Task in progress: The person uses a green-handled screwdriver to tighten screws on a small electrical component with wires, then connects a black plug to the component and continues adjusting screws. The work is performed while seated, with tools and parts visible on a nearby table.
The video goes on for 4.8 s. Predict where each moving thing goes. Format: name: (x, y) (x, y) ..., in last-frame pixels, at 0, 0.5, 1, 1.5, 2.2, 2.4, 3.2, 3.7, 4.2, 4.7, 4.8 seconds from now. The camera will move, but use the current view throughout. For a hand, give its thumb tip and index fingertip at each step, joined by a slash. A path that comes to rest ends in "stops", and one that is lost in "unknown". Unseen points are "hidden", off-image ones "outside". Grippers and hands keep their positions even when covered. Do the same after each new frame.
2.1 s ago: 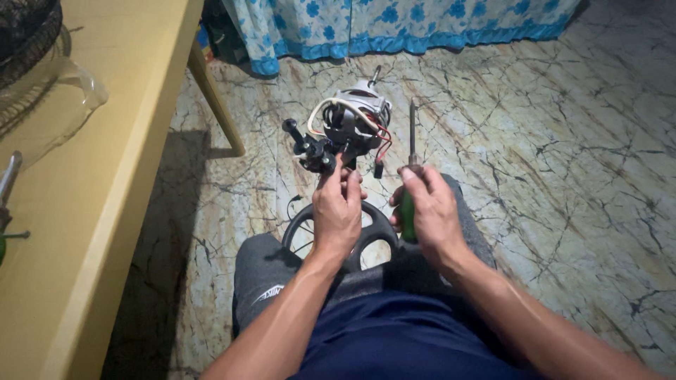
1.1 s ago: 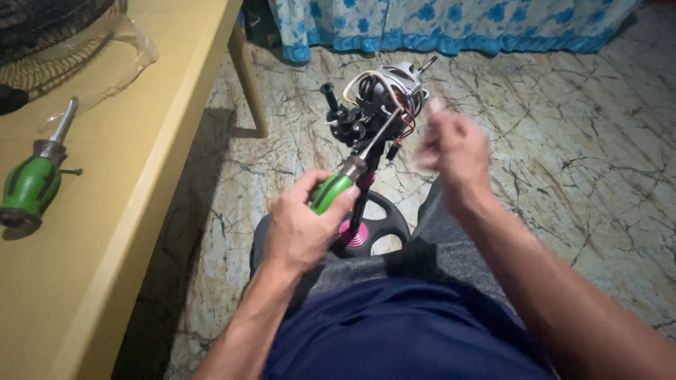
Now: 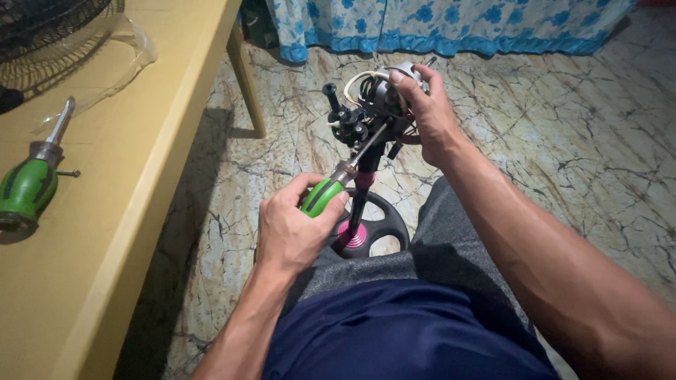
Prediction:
green-handled screwdriver: (338, 182) (337, 180) (337, 182) (339, 182) (344, 175) (355, 184) (358, 185) (363, 192) stops
left hand: (344, 196)/(330, 185) (345, 194)/(330, 183) (344, 197)/(331, 187) (344, 198)/(329, 184) (349, 185)/(335, 194) (360, 184)/(355, 199) (366, 186)/(357, 194) (361, 183)/(369, 201) (355, 183)/(359, 200) (354, 178)/(378, 198) (346, 179)/(370, 201)

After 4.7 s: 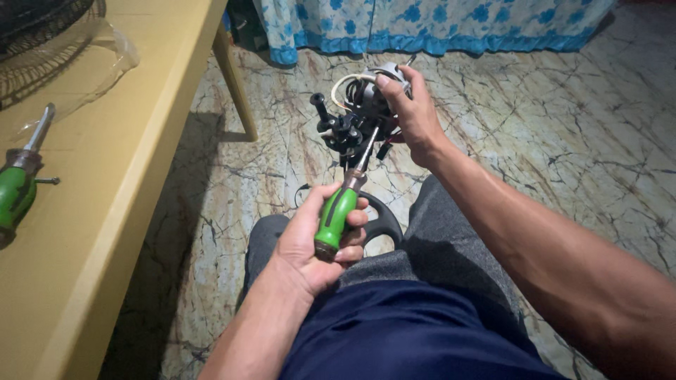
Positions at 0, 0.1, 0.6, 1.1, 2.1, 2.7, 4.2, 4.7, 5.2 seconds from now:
green-handled screwdriver: (346, 196) (344, 196) (343, 195) (345, 197) (381, 162) (410, 129) (442, 142) (446, 158) (426, 159)
fan motor on pedestal stand: (368, 106) (367, 106) (366, 108) (365, 106) (370, 107) (365, 99) (384, 107) (388, 109) (379, 108)
small black capacitor with red wires: (383, 151) (383, 151) (383, 151) (383, 151) (383, 151) (383, 151) (383, 151) (383, 151) (411, 145)
left hand: (336, 181)/(361, 201) (329, 183)/(354, 203) (329, 179)/(353, 196) (338, 181)/(358, 193) (391, 167)/(383, 151) (384, 131)/(359, 122) (393, 137)/(368, 125) (398, 155)/(370, 135) (366, 166)/(374, 156)
right hand: (386, 82)/(398, 70) (386, 82)/(398, 70) (385, 83)/(397, 70) (386, 82)/(397, 68) (385, 140)/(374, 139) (386, 113)/(389, 117) (439, 113)/(429, 118) (429, 142)/(434, 134) (404, 146)/(413, 140)

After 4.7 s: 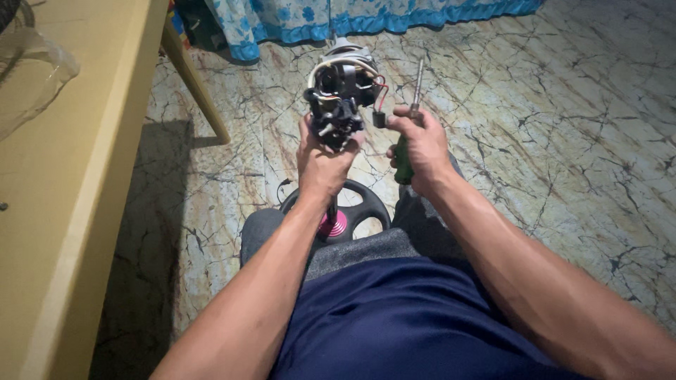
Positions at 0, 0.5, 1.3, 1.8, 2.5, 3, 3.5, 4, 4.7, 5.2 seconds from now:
green-handled screwdriver: (408, 135) (388, 138) (400, 149) (367, 157) (115, 156) outside outside outside outside outside
fan motor on pedestal stand: (342, 90) (337, 91) (324, 83) stops
small black capacitor with red wires: (379, 119) (368, 124) (378, 133) (359, 123) (328, 131) stops
left hand: (359, 137)/(329, 119) (331, 152)/(339, 141) (343, 171)/(344, 158) (318, 164)/(317, 156) outside outside outside outside outside outside
right hand: (389, 120)/(395, 112) (364, 127)/(373, 120) (385, 127)/(382, 128) (362, 139)/(353, 126) (89, 153)/(92, 129) outside outside outside outside (10, 148)/(15, 128)

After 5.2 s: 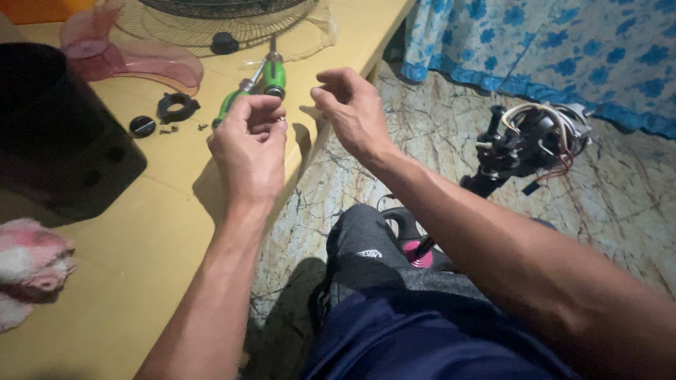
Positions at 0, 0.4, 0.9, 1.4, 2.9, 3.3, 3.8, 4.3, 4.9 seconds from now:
fan motor on pedestal stand: (532, 139) (532, 139) (532, 139) (542, 150) (633, 162) stops
small black capacitor with red wires: (531, 187) (531, 187) (539, 194) (546, 200) (588, 213) (575, 212) (598, 215) (601, 204) (587, 207)
left hand: (282, 118)/(275, 103) (394, 148)/(389, 128) (485, 183)/(467, 155) (552, 185)/(527, 113) (609, 193)/(619, 180) (573, 203)/(570, 185) (585, 203)/(574, 203) (581, 199)/(579, 198) (562, 204)/(565, 202)
right hand: (316, 92)/(320, 79) (407, 145)/(396, 144) (541, 196)/(525, 190) (561, 202)/(558, 198) (594, 218)/(583, 217) (597, 220)/(582, 216) (617, 221)/(615, 220) (592, 219)/(594, 216) (579, 214)/(567, 214)

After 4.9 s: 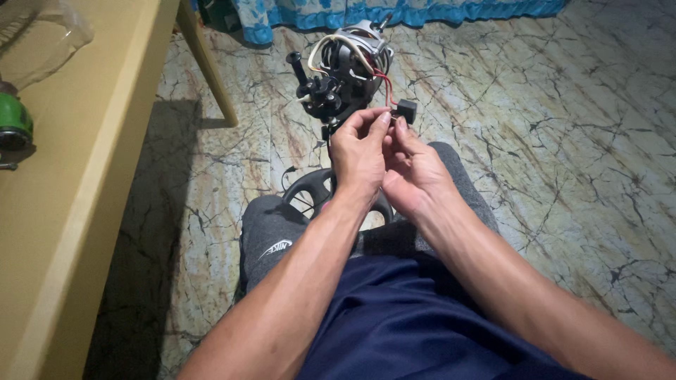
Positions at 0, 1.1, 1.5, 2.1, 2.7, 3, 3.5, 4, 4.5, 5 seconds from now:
fan motor on pedestal stand: (346, 72) (346, 72) (346, 72) (346, 72) (346, 72) (346, 72) (346, 72) (359, 67) (367, 66) (368, 65)
small black capacitor with red wires: (406, 111) (405, 112) (401, 109) (408, 112) (410, 112) (412, 112) (415, 94) (415, 102) (407, 100) (409, 93)
left hand: (386, 118)/(389, 114) (388, 116)/(386, 116) (384, 111)/(377, 112) (389, 114)/(386, 109) (394, 118)/(390, 113) (395, 121)/(391, 112) (272, 58)/(272, 45) (342, 77)/(330, 49) (362, 75)/(342, 48) (362, 72)/(341, 48)
right hand: (403, 120)/(396, 124) (401, 122)/(388, 122) (396, 122)/(383, 121) (398, 118)/(385, 119) (402, 116)/(389, 118) (404, 116)/(394, 118) (407, 103)/(404, 105) (405, 107)/(403, 104) (398, 100)/(393, 100) (400, 92)/(393, 94)

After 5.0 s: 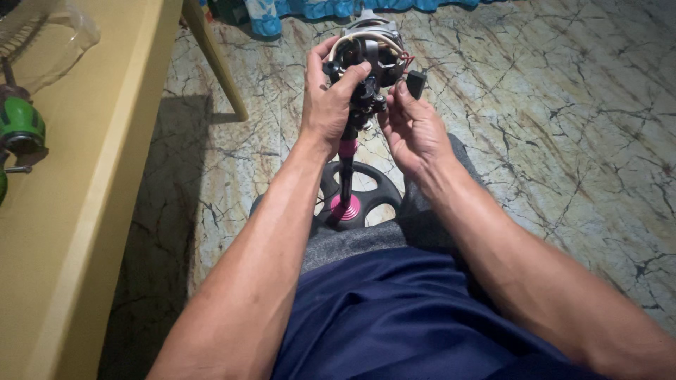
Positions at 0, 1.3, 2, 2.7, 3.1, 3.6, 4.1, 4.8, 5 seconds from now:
left hand: (363, 65)/(341, 39) (358, 68)/(342, 48) (358, 69)/(343, 50) (362, 67)/(346, 49) (363, 66)/(347, 49) (363, 66)/(347, 49) (361, 67)/(346, 50) stops
right hand: (405, 84)/(399, 87) (400, 89)/(401, 88) (392, 92)/(389, 88) (394, 88)/(395, 84) (397, 86)/(401, 83) stops

